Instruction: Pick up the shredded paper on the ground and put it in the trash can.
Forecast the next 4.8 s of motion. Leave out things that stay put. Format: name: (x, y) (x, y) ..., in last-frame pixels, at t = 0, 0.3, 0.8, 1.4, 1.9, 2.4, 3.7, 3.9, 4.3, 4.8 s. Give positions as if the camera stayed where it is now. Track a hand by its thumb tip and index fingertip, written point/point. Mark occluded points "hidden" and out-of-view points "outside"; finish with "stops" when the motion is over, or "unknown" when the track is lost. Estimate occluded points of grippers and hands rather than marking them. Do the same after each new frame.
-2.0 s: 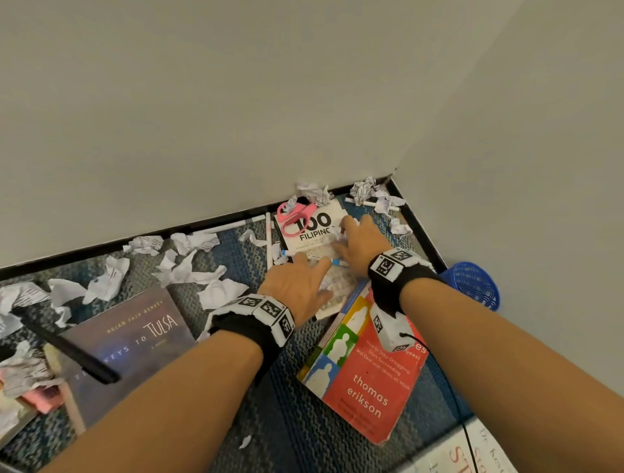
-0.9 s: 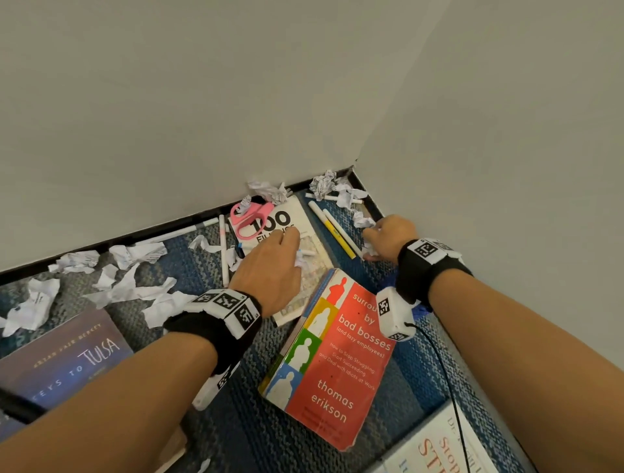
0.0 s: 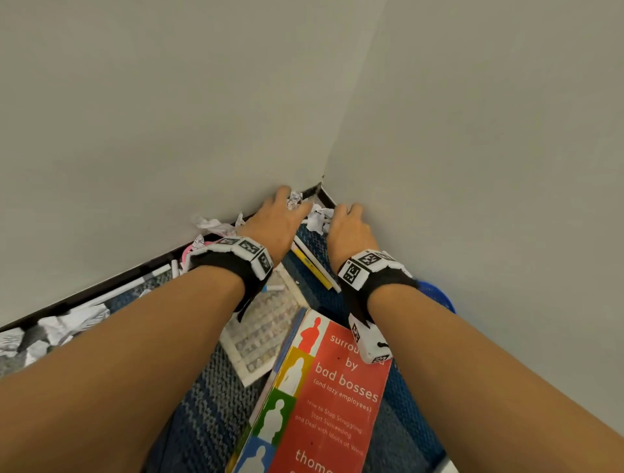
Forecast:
bunch of crumpled white paper: (294, 200) (311, 213) (292, 209) (318, 261) (289, 236) (280, 273) (233, 243) (174, 272) (143, 301) (195, 322)
bunch of crumpled white paper: (320, 218) (328, 227) (315, 256) (352, 261) (358, 258) hidden hidden (286, 232) (220, 225) (221, 226)
left hand: (275, 235)/(308, 201) (300, 229)/(316, 213) (296, 205)/(282, 213) (311, 269)/(318, 242) (286, 239)/(278, 237) (276, 279)/(275, 260) (234, 248)/(235, 250) (183, 271)/(176, 282) (127, 315)/(135, 297) (208, 323)/(193, 315)
right hand: (336, 237)/(339, 216) (335, 249)/(339, 228) (328, 241)/(346, 262) (347, 266)/(361, 263) (354, 264)/(366, 262) (331, 236)/(340, 227) (318, 245)/(342, 263) (279, 229)/(288, 220) (216, 227)/(228, 222) (195, 246)/(210, 246)

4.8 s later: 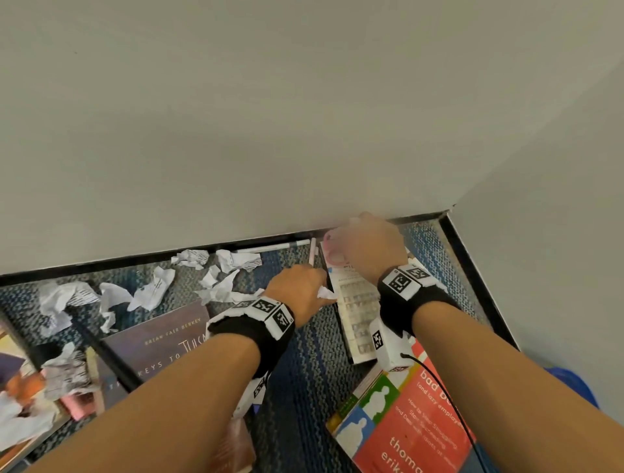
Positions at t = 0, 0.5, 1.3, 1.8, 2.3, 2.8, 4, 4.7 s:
bunch of crumpled white paper: (325, 293) (285, 258) (270, 274) (262, 268) (227, 269) (238, 277) (218, 280) (232, 317)
bunch of crumpled white paper: (364, 220) (367, 221) (322, 256) (290, 280) (236, 336) (289, 279) (269, 330) outside
left hand: (338, 297)/(321, 287) (282, 268)/(282, 265) (258, 280)/(258, 262) (254, 272)/(252, 266) (220, 275)/(209, 264) (221, 288)/(222, 260) (218, 281)/(208, 274) (242, 302)/(209, 316)
right hand: (347, 230)/(356, 235) (357, 219)/(364, 214) (311, 244)/(317, 240) (275, 286)/(285, 280) (233, 341)/(233, 320) (297, 283)/(293, 268) (249, 336)/(280, 324) outside/(275, 459)

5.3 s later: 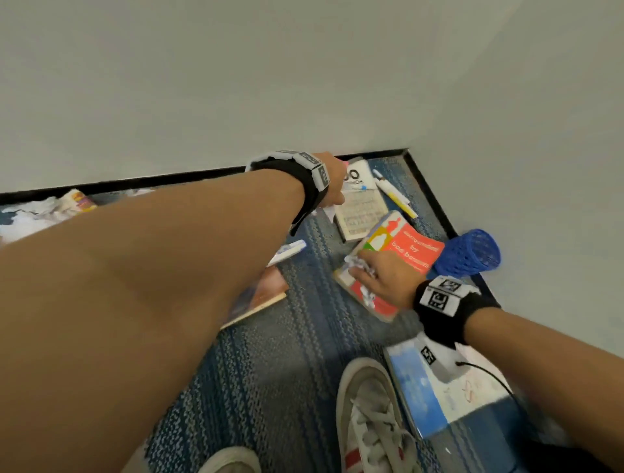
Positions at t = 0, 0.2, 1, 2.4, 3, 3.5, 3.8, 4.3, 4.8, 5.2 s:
bunch of crumpled white paper: (331, 210) (411, 261) outside hidden hidden hidden hidden hidden hidden hidden
bunch of crumpled white paper: (361, 271) (462, 295) outside hidden hidden hidden hidden hidden hidden hidden
left hand: (340, 199)/(325, 193) (419, 260)/(410, 246) outside (343, 390)/(323, 350) (86, 348)/(50, 348) outside outside outside outside outside
right hand: (349, 268)/(357, 271) (445, 286)/(457, 295) outside (367, 416)/(365, 368) (232, 366)/(246, 335) outside outside outside outside outside

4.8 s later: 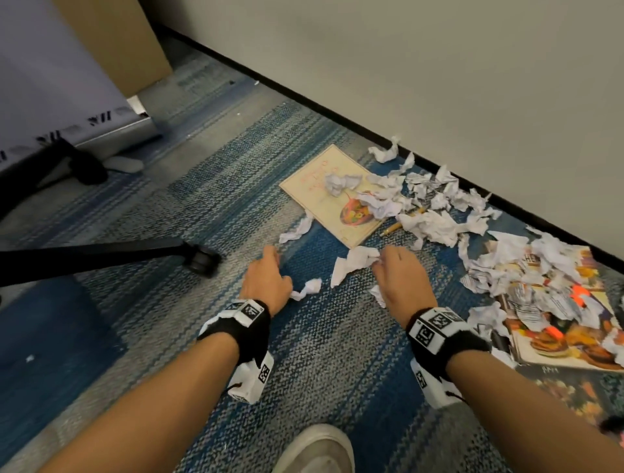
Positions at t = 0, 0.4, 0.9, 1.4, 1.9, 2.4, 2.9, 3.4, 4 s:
bunch of crumpled white paper: (306, 289) (316, 301) (305, 304) (295, 219) (318, 205) (339, 192) (358, 208) outside hidden
bunch of crumpled white paper: (376, 288) (361, 270) (383, 283) (411, 259) (417, 222) (418, 223) (444, 246) outside hidden
left hand: (284, 276)/(279, 266) (319, 296)/(286, 265) (292, 291)/(302, 288) (293, 226)/(282, 242) (335, 206)/(323, 210) (419, 202)/(383, 186) (411, 209)/(418, 194) outside unknown
right hand: (378, 263)/(383, 262) (347, 292)/(353, 271) (380, 287)/(395, 281) (397, 263)/(408, 278) (410, 227)/(424, 223) (418, 236)/(432, 229) (443, 251)/(445, 241) outside unknown

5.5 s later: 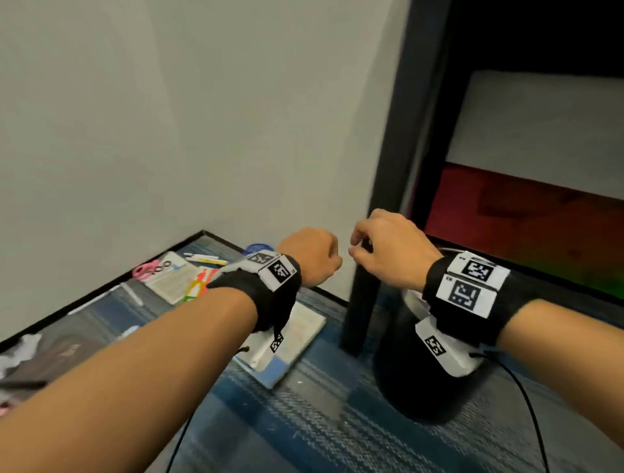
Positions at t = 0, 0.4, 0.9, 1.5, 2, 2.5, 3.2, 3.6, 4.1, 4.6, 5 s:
left hand: (344, 259)/(337, 265) outside outside outside outside outside outside outside outside outside outside
right hand: (348, 248)/(352, 245) (28, 301)/(47, 289) outside outside outside outside outside outside outside outside outside

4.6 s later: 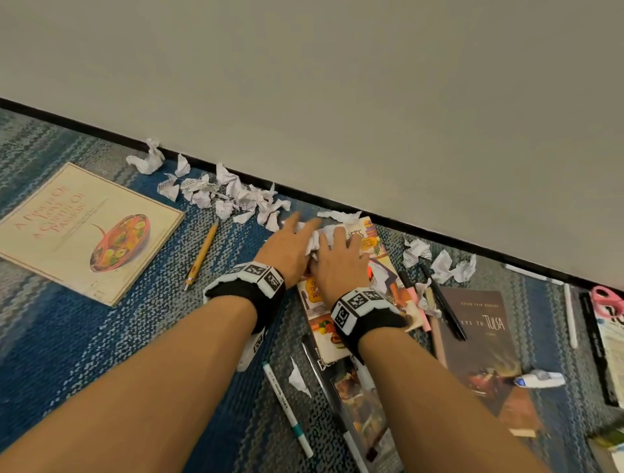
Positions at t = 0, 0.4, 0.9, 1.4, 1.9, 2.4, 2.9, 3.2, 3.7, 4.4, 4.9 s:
bunch of crumpled white paper: (312, 240) (318, 245) (384, 283) (417, 279) outside hidden hidden hidden hidden hidden hidden
bunch of crumpled white paper: (331, 234) (353, 239) (419, 313) (438, 325) outside hidden hidden hidden hidden hidden hidden
left hand: (306, 251)/(312, 220) (317, 255)/(308, 241) (393, 296)/(389, 245) (397, 280)/(396, 267) outside/(623, 377) unknown
right hand: (313, 260)/(322, 240) (345, 241)/(351, 232) (423, 324)/(419, 291) (432, 333)/(444, 325) outside unknown

